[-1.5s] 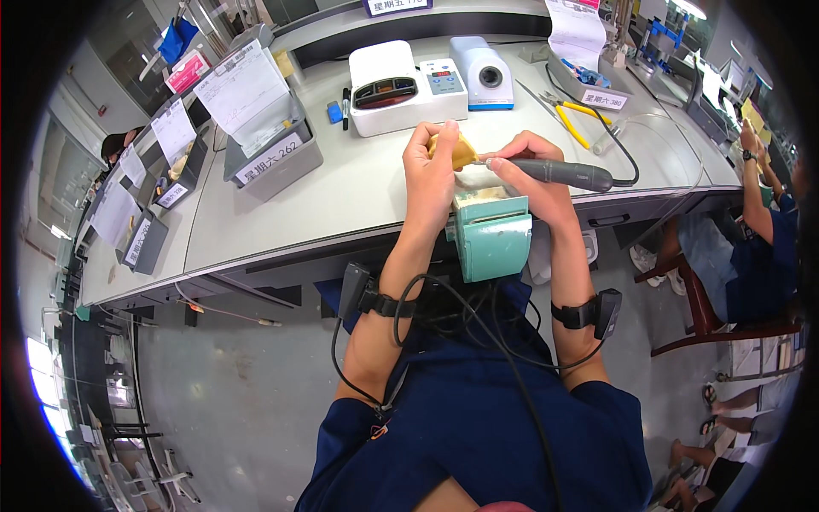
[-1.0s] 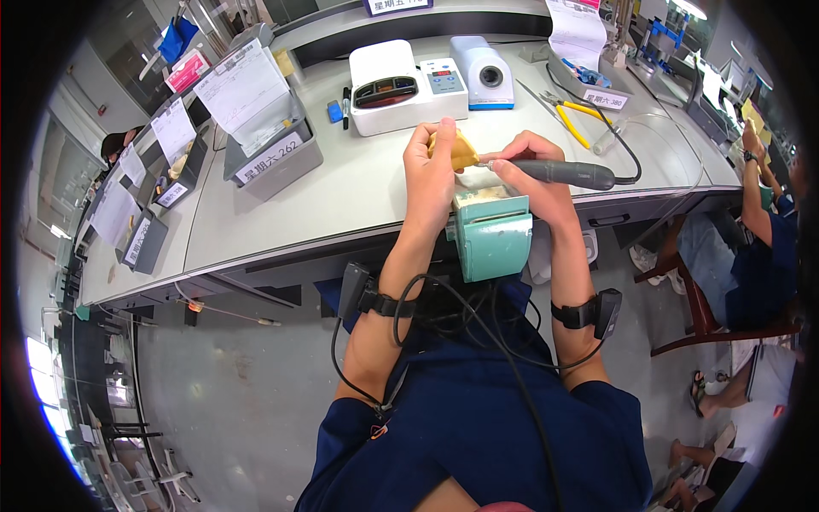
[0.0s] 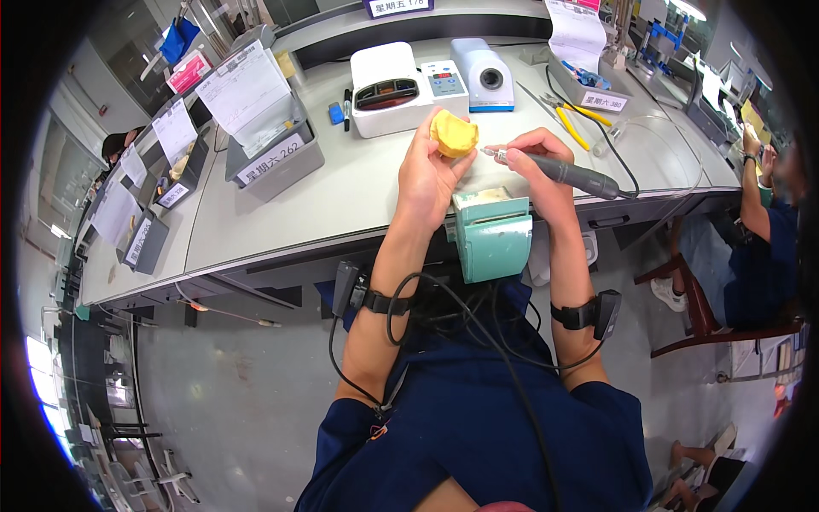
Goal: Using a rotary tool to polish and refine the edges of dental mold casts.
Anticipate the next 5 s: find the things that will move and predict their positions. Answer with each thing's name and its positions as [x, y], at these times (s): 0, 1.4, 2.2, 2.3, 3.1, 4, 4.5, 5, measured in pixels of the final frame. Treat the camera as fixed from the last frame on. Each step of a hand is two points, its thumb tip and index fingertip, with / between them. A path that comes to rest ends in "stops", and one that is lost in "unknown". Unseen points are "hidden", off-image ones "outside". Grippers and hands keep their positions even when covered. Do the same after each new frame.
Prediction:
round yellow dental cast: [453, 133] [300, 254] [295, 332] [298, 330] [254, 132] [261, 145] stops
pointed yellow dental cast: hidden hidden [279, 130] [279, 130] [279, 130] [225, 130] [240, 224] [274, 324]
dark gray rotary handpiece: [561, 170] [536, 144] stops
light gray air blow gun with hose: [604, 143] [604, 143] [471, 285] [472, 283] [628, 160] [614, 144] [464, 281] [462, 292]
left hand: [433, 137]/[443, 110] [281, 245]/[302, 220] [317, 334]/[290, 309] [319, 333]/[290, 308] [260, 139]/[256, 117] [219, 154]/[221, 119] [198, 337]/[216, 313] [226, 323]/[258, 310]
right hand: [508, 155]/[511, 150] [610, 155]/[604, 133] [443, 306]/[484, 286] [443, 302]/[484, 281] [612, 157]/[616, 157] [596, 141]/[610, 138] [415, 328]/[447, 302] [415, 322]/[454, 303]

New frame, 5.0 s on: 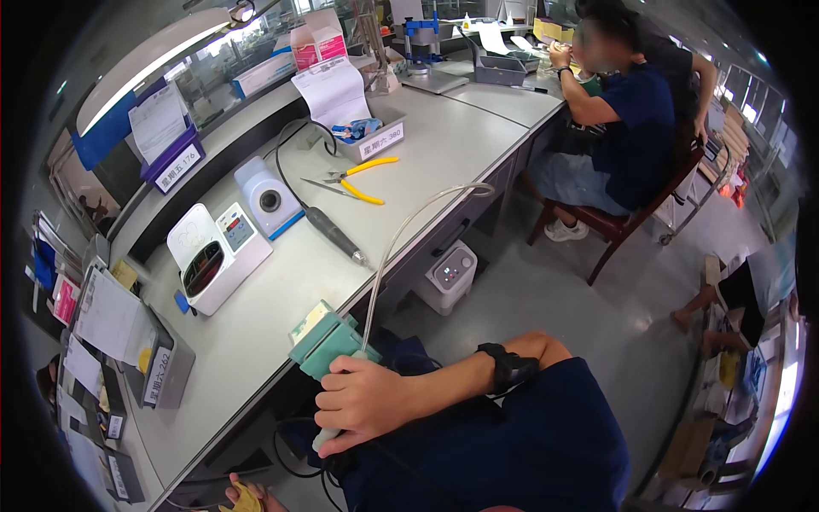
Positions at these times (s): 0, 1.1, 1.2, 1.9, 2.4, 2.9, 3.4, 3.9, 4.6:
pointed yellow dental cast: [246, 499] [182, 366] [194, 357] [193, 371] [251, 308] [262, 296] [266, 294] [279, 292] [279, 296]
dark gray rotary handpiece: [334, 234] [334, 234] [334, 234] [334, 234] [342, 219] [361, 214] [348, 255] stops
light gray air blow gun with hose: [339, 410] [400, 187] [398, 187] [386, 186] stops
left hand: outside/[230, 493] [178, 358]/[192, 342] [189, 346]/[200, 332] [187, 361]/[193, 345] [237, 295]/[256, 277] [245, 286]/[265, 270] [246, 281]/[269, 271] [251, 274]/[279, 266] [255, 274]/[282, 270]
right hand: [325, 449]/[343, 418] [391, 186]/[400, 176] [359, 194]/[364, 189] [278, 194]/[323, 193] [342, 230]/[368, 236] [342, 225]/[334, 219] [306, 281]/[306, 270] [299, 276]/[302, 268] [303, 282]/[305, 273]

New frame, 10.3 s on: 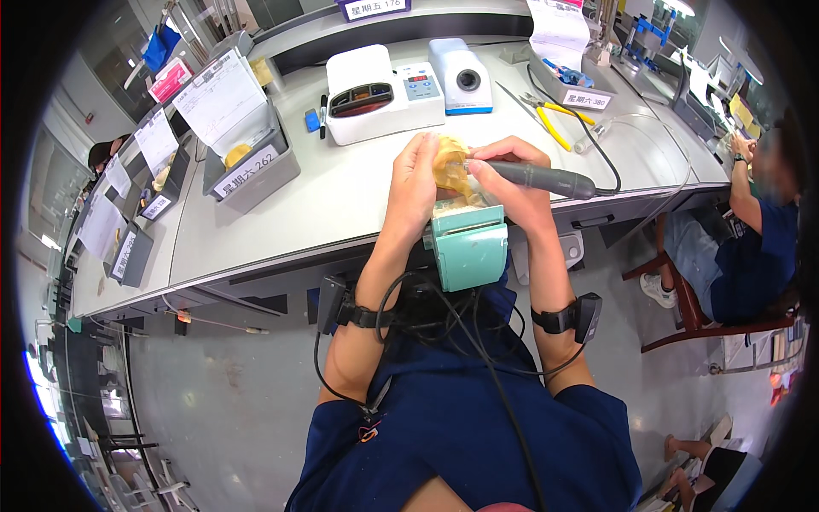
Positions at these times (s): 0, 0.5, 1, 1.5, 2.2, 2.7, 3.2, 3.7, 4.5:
left hand: [430, 134]/[455, 144] [426, 130]/[445, 134] [420, 130]/[440, 133] [431, 131]/[446, 132] [439, 136]/[447, 138] stops

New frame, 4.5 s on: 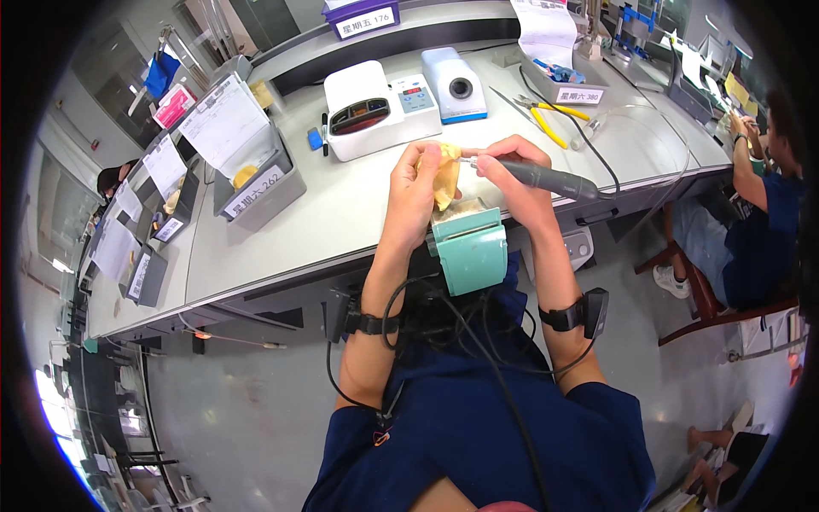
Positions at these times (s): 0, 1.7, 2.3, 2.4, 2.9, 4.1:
pointed yellow dental cast: [447, 174] [445, 168] [423, 156] [423, 158] [437, 171] [442, 164]
left hand: [432, 143]/[446, 151] [441, 145]/[442, 151] [390, 145]/[422, 138] [385, 142]/[423, 136] [410, 140]/[439, 147] [428, 142]/[442, 144]
right hand: [478, 163]/[482, 161] [471, 175]/[476, 172] [476, 171]/[480, 162] [475, 172]/[481, 163] [472, 180]/[485, 180] [476, 166]/[487, 166]

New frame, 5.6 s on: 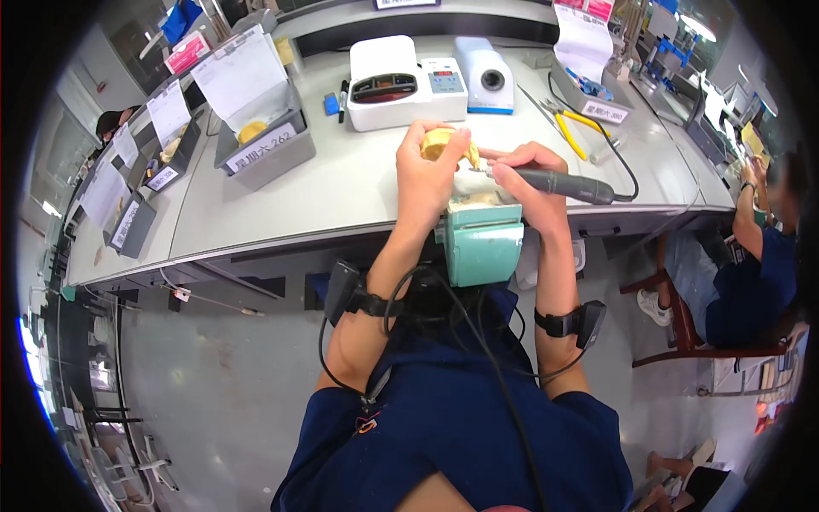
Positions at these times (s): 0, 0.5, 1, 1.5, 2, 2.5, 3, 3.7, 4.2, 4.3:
pointed yellow dental cast: [448, 146] [447, 146] [448, 148] [448, 149] [449, 150] [448, 148] [410, 143] [395, 131] [451, 145] [450, 146]
dark gray rotary handpiece: [554, 183] [553, 181] [557, 182] [554, 183] [556, 183] [558, 183] [570, 183] [575, 182] [558, 183] [556, 183]
right hand: [496, 168]/[503, 170] [496, 168]/[501, 169] [499, 165]/[505, 167] [494, 169]/[502, 172] [499, 164]/[506, 165] [500, 170]/[507, 170] [522, 160]/[526, 161] [536, 157]/[539, 159] [506, 161]/[509, 157] [501, 163]/[504, 159]

